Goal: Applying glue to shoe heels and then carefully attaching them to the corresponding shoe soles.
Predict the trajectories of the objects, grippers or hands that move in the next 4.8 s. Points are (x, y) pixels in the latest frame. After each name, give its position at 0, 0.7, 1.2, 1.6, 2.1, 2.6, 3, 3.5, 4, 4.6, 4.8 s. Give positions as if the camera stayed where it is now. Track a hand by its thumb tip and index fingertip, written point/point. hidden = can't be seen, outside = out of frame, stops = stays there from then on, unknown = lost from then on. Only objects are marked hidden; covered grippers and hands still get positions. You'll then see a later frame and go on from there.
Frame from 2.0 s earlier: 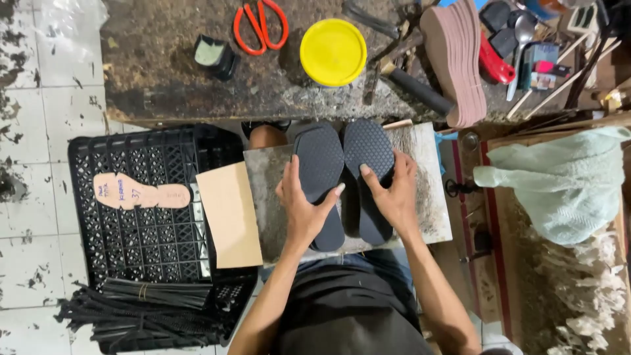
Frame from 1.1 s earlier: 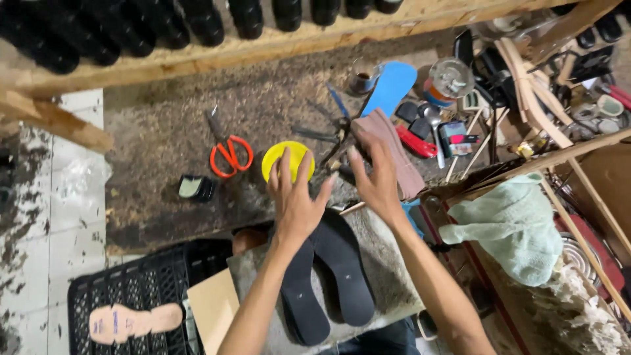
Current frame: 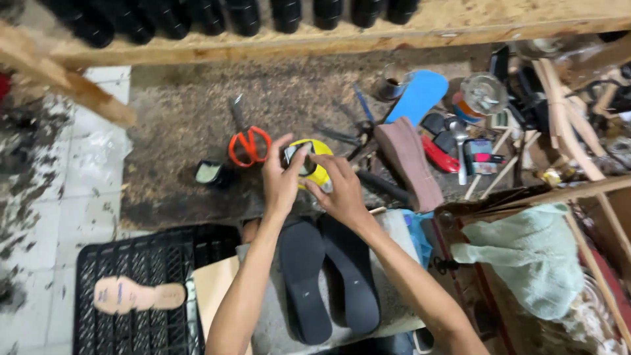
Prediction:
yellow round lid: (317, 166) (317, 166) (317, 166) (307, 163) (306, 158) (342, 137) (377, 151) (346, 165) stops
black block heel with pale green top: (299, 159) (190, 175) (214, 170) (250, 178) (251, 177) (251, 177) (251, 177) (251, 177) (252, 179) (266, 250) (282, 257)
black block heel with pale green top: (209, 174) (214, 179) (217, 182) (253, 189) stops
black block heel with pale green top: (224, 177) (223, 184) (222, 189) (256, 194) stops
left hand: (304, 149)/(290, 135) (134, 169)/(177, 161) (205, 168)/(211, 166) (240, 172)/(237, 173) (299, 198)/(292, 184) (300, 198)/(291, 181) (300, 206)/(288, 189) (301, 272)/(275, 246) (269, 180)/(252, 169) (287, 255)/(263, 232) (287, 259)/(278, 238)
right hand: (304, 180)/(311, 158) (189, 190)/(191, 168) (273, 194)/(278, 170) (305, 191)/(307, 184) (304, 178)/(309, 172) (353, 150)/(353, 154) (394, 164)/(389, 169) (329, 243)/(338, 218) (282, 199)/(296, 174) (291, 207)/(298, 174) (297, 209)/(303, 179)

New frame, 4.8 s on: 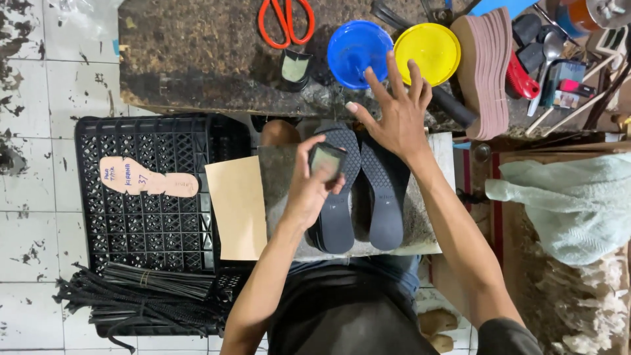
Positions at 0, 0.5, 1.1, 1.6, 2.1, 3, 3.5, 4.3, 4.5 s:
black block heel with pale green top: (326, 162) (340, 172) (356, 206) (356, 212) (354, 212) (355, 207) (357, 212) (355, 242) (373, 222)
left hand: (337, 165)/(324, 139) (325, 176)/(325, 149) (332, 210)/(336, 184) (332, 209)/(342, 189) (334, 219)/(338, 189) (332, 194)/(353, 180) (330, 202)/(345, 189) (351, 237)/(356, 195) (322, 194)/(331, 196)
right hand: (350, 108)/(366, 68) (401, 111)/(381, 115) (354, 268)/(352, 201) (366, 281)/(348, 223) (356, 276)/(363, 206) (370, 287)/(349, 236) (356, 272)/(352, 222) (373, 238)/(347, 191) (401, 219)/(376, 164)

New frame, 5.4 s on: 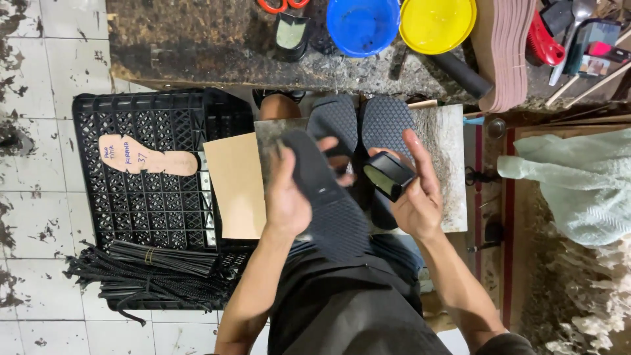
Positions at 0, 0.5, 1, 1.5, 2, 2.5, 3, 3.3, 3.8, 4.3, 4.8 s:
black block heel with pale green top: (388, 176) (374, 185) (373, 187) (371, 187) (354, 163) (349, 156) (366, 193) (365, 195) (365, 192) (359, 173) (363, 162)
black textured shoe sole: (323, 195) (348, 218) (353, 220) (352, 220) (352, 206) (346, 202) (349, 223) (348, 224) (348, 221) (351, 211) (356, 204)
left hand: (285, 140)/(321, 135) (337, 175)/(352, 154) (342, 187)/(361, 168) (343, 190)/(362, 171) (332, 167)/(357, 150) (322, 164)/(334, 143) (342, 197)/(355, 171) (339, 202)/(351, 178) (340, 198)/(355, 177) (338, 180)/(351, 159) (360, 180)/(357, 158)
right hand: (420, 179)/(415, 130) (370, 218)/(435, 161) (368, 218)/(429, 168) (366, 214)/(424, 166) (378, 207)/(441, 141) (372, 198)/(425, 149) (369, 217)/(429, 192) (366, 219)/(425, 195) (369, 214)/(419, 191) (407, 179)/(433, 134) (377, 175)/(396, 127)

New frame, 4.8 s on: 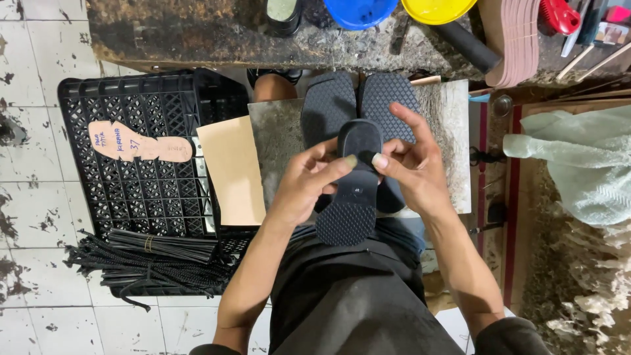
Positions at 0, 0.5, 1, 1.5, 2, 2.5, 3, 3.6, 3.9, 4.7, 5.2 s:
black block heel with pale green top: (361, 144) (359, 140) (359, 141) (363, 152) (362, 152) (352, 128) (325, 90) outside outside outside hidden
black textured shoe sole: (353, 189) (351, 190) (353, 191) (354, 195) (351, 193) (344, 179) (325, 141) outside outside outside outside
left hand: (357, 163)/(355, 139) (360, 156)/(354, 136) (359, 156)/(352, 141) (367, 177)/(356, 147) (363, 180)/(352, 150) (354, 152)/(344, 128) (347, 174)/(293, 116) (183, 35)/outside outside outside outside
right hand: (376, 158)/(396, 105) (376, 151)/(389, 106) (376, 153)/(387, 106) (377, 175)/(401, 105) (378, 177)/(407, 103) (368, 149)/(393, 89) (343, 102)/(371, 53) outside outside outside outside

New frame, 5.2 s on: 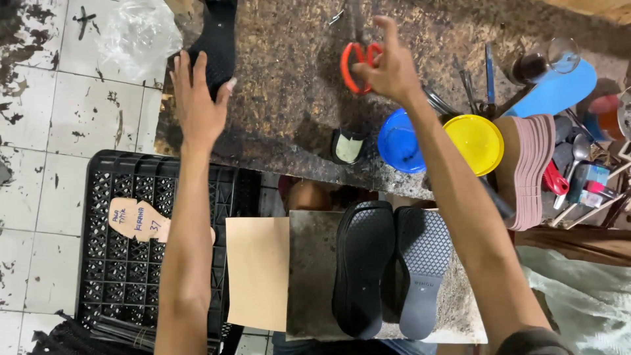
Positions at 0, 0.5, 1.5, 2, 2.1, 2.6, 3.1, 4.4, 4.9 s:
orange-handled scissors: (359, 54) (461, 74) (507, 134) hidden hidden hidden hidden hidden hidden
black block heel with pale green top: (347, 148) (349, 147) (388, 257) (402, 312) (405, 312) (402, 321) (399, 329) (374, 258) (400, 288)
left hand: (229, 79)/(202, 52) (369, 180)/(347, 125) (396, 275)/(407, 248) (414, 350)/(413, 297) (413, 354)/(413, 300) (401, 354)/(410, 304) outside/(406, 312) (368, 276)/(376, 255) (400, 310)/(407, 278)
right hand: (362, 68)/(372, 24) (467, 84)/(488, 57) (453, 208)/(443, 213) outside/(443, 330) outside/(432, 352) outside outside/(457, 351) (413, 191)/(435, 161) outside/(440, 324)

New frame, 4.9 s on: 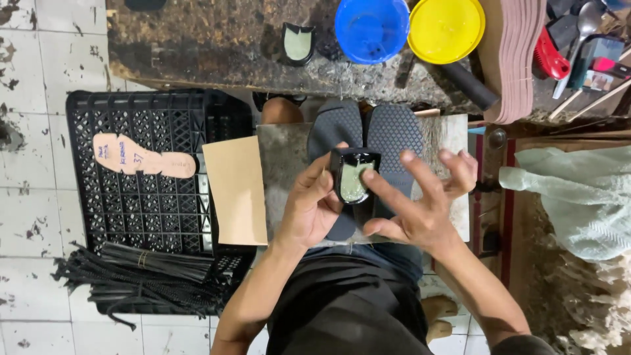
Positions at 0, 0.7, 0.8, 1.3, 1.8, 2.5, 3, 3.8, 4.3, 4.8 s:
black block heel with pale green top: (355, 177) (354, 187) (355, 185) (362, 220) (399, 189) (402, 178) (388, 178) (379, 200) (373, 197) (372, 199)
black textured shoe sole: (334, 138) (334, 138) (334, 138) (334, 138) (338, 174) (312, 198) (347, 207) (368, 236) stops
left hand: (329, 174)/(343, 149) (324, 181)/(347, 158) (324, 181)/(347, 156) (344, 229)/(355, 179) (358, 220)/(316, 193) (277, 165)/(268, 159) (330, 168)/(339, 165) (351, 198)/(365, 180) (345, 198)/(358, 177) (342, 200)/(356, 184)
right hand: (362, 235)/(363, 176) (358, 256)/(372, 199) (355, 257)/(370, 200) (387, 225)/(358, 160) (429, 188)/(411, 132) (436, 181)/(422, 131) (403, 200)/(435, 138) (371, 228)/(452, 178) (369, 226)/(447, 175) (374, 222)/(437, 182)

